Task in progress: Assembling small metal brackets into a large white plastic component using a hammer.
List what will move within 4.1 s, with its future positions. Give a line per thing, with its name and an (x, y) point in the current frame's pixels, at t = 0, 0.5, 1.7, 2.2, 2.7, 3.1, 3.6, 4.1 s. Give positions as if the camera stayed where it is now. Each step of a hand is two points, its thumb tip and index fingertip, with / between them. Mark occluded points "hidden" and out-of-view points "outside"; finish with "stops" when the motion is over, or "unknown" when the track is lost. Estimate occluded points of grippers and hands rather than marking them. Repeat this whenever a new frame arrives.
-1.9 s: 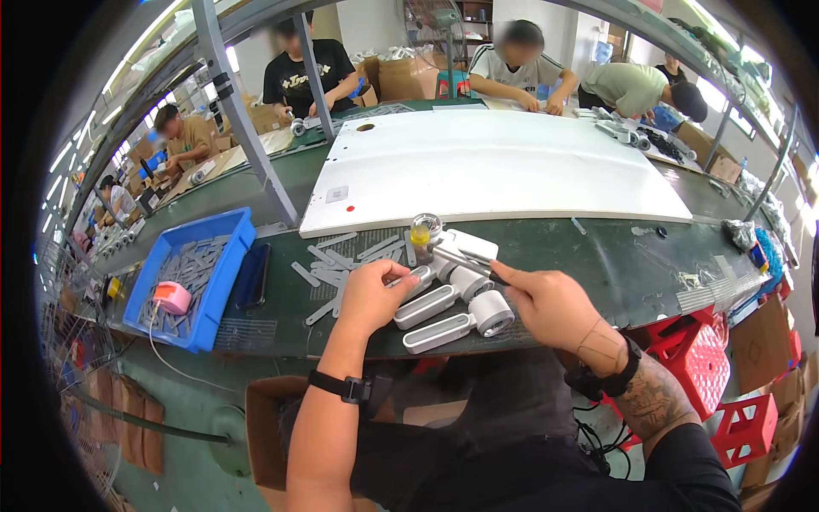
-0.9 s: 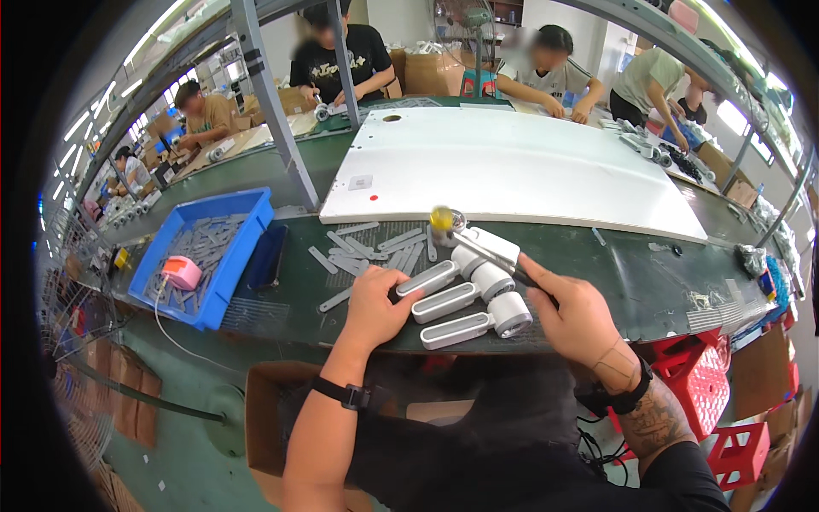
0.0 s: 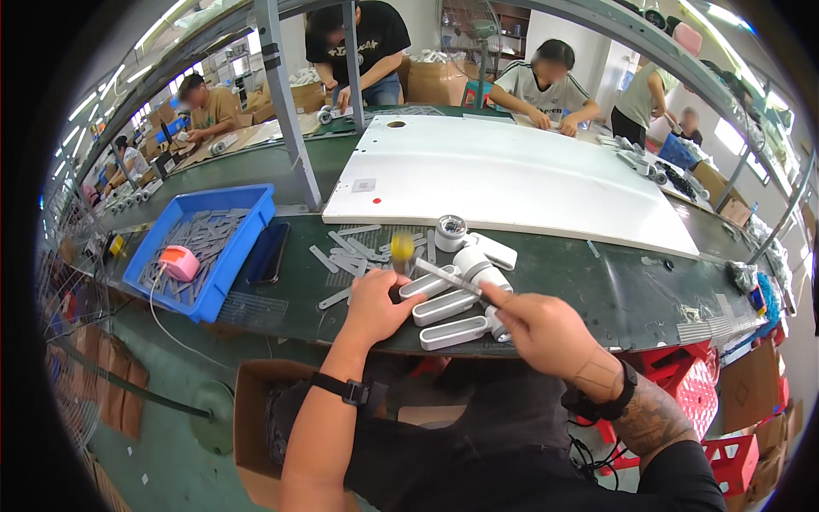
yellow-faced hammer: (444, 275) (441, 270) (560, 293) (569, 294) (578, 296) (586, 298) stops
bunch of three white handheld fans: (466, 297) (448, 297) (468, 298) (471, 295) (454, 302) (465, 232) (542, 152) (542, 152)
white handheld fan: (471, 241) (471, 241) (471, 241) (471, 241) (469, 241) (603, 234) (568, 263) (505, 290)
left hand: (420, 298)/(404, 288) (405, 301)/(392, 290) (425, 300)/(423, 285) (462, 339)/(440, 300) (442, 347)/(424, 308) (448, 269)/(427, 242) (531, 245)/(526, 220) (444, 320)/(449, 299)
right hand: (504, 317)/(484, 286) (503, 314)/(482, 286) (593, 318)/(598, 306) (528, 258)/(533, 236) (433, 234)/(440, 214) (607, 224)/(600, 222) (559, 275)/(561, 273) (511, 293)/(513, 275)

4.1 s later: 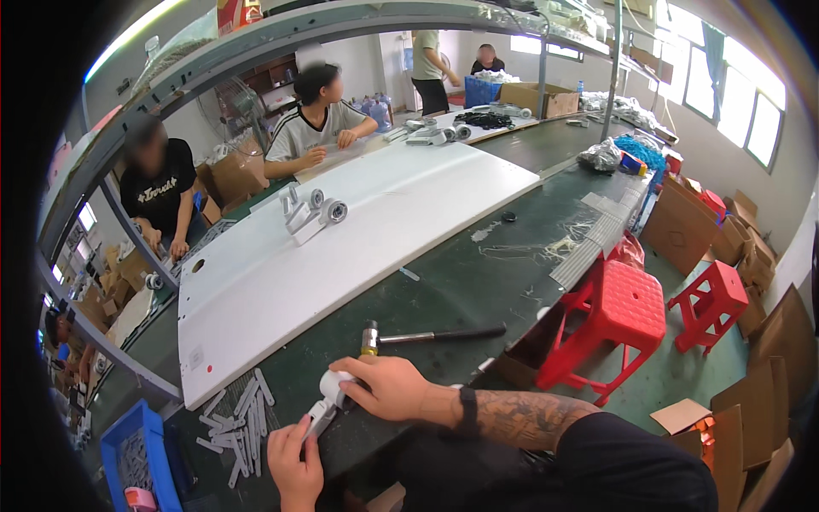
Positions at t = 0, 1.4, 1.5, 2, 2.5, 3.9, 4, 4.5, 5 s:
flat gray strip: hidden (279, 389) (276, 390) (279, 376) (312, 412) (315, 410) (316, 413) (308, 410) (314, 418)
left hand: (316, 441)/(307, 423) (274, 391)/(282, 390) (270, 393)/(279, 390) (285, 384)/(285, 375) (316, 409)/(315, 400) (315, 409)/(310, 400) (315, 411)/(310, 402) (303, 408)/(301, 402) (311, 413)/(309, 406)
right hand: (345, 387)/(338, 368) (351, 391)/(337, 363) (350, 393)/(335, 362) (351, 398)/(337, 364) (350, 396)/(335, 361) (347, 399)/(333, 362) (347, 401)/(334, 363) (343, 404)/(328, 357) (447, 193)/(454, 170)

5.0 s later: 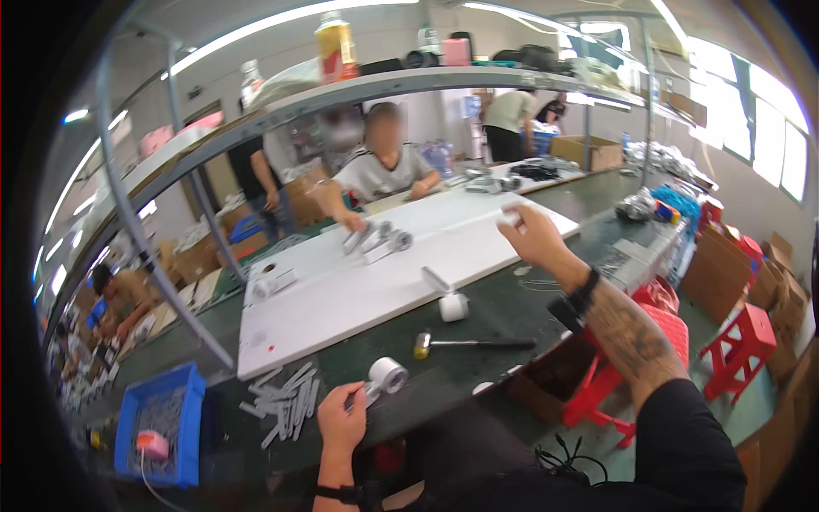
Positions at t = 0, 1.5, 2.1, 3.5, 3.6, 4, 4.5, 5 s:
yellow-faced hammer: (467, 343) (410, 366) (406, 373) (382, 379) (383, 364) (386, 375) (375, 395) (427, 385)
white handheld fan: (377, 383) (386, 383) (388, 379) (387, 380) (389, 378) (390, 374) (389, 376) (363, 373)
flat gray strip: (362, 396) (362, 393) (365, 392) (358, 395) (360, 394) (360, 392) (361, 395) (340, 385)
left hand: (361, 390)/(360, 385) (368, 388)/(363, 386) (370, 387)/(362, 386) (359, 410)/(343, 408) (362, 411)/(345, 407) (364, 409)/(347, 406) (363, 410)/(343, 409) (343, 399)/(333, 398)
right hand: (499, 227)/(506, 210) (447, 384)/(431, 363) (446, 389)/(424, 364) (434, 400)/(404, 380) (434, 393)/(405, 368) (435, 399)/(405, 376) (424, 409)/(391, 389) (473, 405)/(448, 380)

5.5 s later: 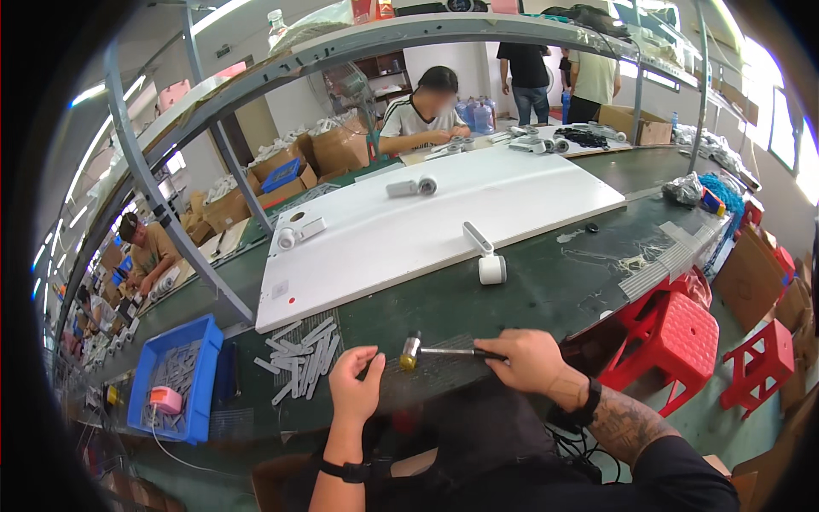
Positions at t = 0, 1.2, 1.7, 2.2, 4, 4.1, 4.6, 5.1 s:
yellow-faced hammer: (450, 351) (440, 327) (440, 327) (440, 327) (440, 327) (440, 327) (452, 322) (439, 326)
white handheld fan: (488, 256) (368, 367) (388, 363) (346, 358) (330, 357) stops
white handheld fan: (298, 234) (292, 233) (315, 249) (369, 344) (354, 372) stops
left hand: (379, 359)/(371, 349) (368, 399)/(344, 376) (378, 391)/(357, 379) (359, 381)/(357, 370) (339, 363)/(305, 336) (239, 348)/(219, 342) (390, 349)/(396, 336) (276, 353)/(264, 361)
right hand: (492, 363)/(480, 344) (302, 239)/(309, 229) (334, 259)/(329, 244) (411, 353)/(399, 353) (442, 334)/(434, 298) (492, 305)/(489, 280) (505, 312)/(511, 305) (482, 322)/(482, 298)

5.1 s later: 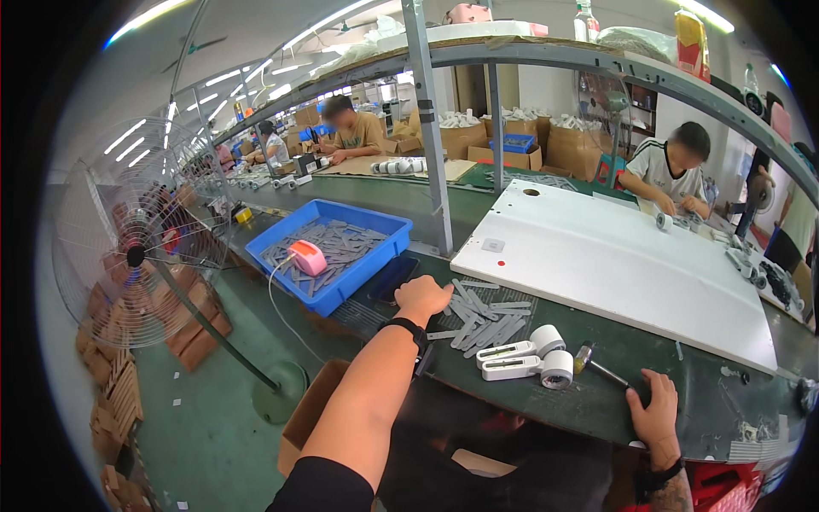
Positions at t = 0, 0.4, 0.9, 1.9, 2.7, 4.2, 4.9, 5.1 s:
yellow-faced hammer: (609, 374) (602, 368) (614, 376) (585, 366) (581, 357) (524, 382) (630, 349) (630, 353)
flat gray strip: (447, 307) (430, 260) (529, 362) (523, 363) (520, 364) (518, 368) stops
flat gray strip: (444, 334) (444, 334) (444, 334) (444, 334) (444, 334) (444, 334) (454, 330) (442, 316)
left hand: (449, 293)/(430, 291) (431, 261)/(427, 269) (531, 363)/(532, 355) (523, 367)/(523, 360) (520, 369)/(516, 364) (502, 385)/(492, 358) (450, 332)/(448, 327) (436, 319)/(434, 321)
right hand: (634, 393)/(647, 373) (624, 387)/(637, 380) (635, 397)/(647, 390) (612, 411)/(612, 381) (606, 399)/(606, 365) (567, 421)/(555, 389) (647, 389)/(650, 363) (653, 389)/(654, 363)

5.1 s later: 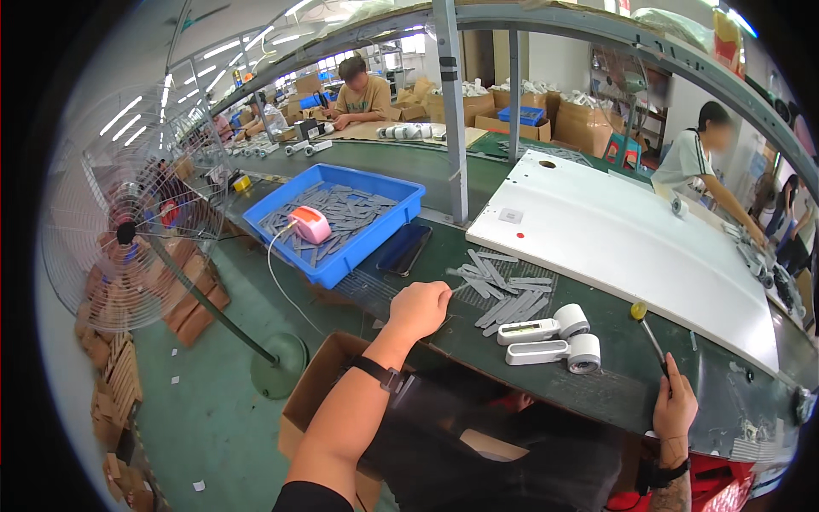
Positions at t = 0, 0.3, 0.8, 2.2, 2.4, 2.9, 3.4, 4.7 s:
yellow-faced hammer: (653, 342) (652, 341) (660, 338) (651, 347) (650, 345) (629, 329) (597, 322) (572, 327)
flat gray strip: (457, 289) (456, 278) (439, 268) (553, 321) (553, 322) (544, 321) (539, 324) (530, 322)
left hand: (451, 293)/(447, 295) (458, 283)/(449, 289) (445, 274)/(439, 264) (552, 319)/(549, 316) (552, 323)/(546, 319) (539, 327)/(541, 315) (538, 330)/(529, 324) (514, 331)/(508, 321)
right hand: (668, 380)/(672, 353) (668, 376)/(673, 351) (671, 376)/(675, 352) (666, 379)/(670, 359) (664, 379)/(668, 358) (645, 377)/(651, 345) (626, 369)/(625, 337) (604, 375)/(601, 341)

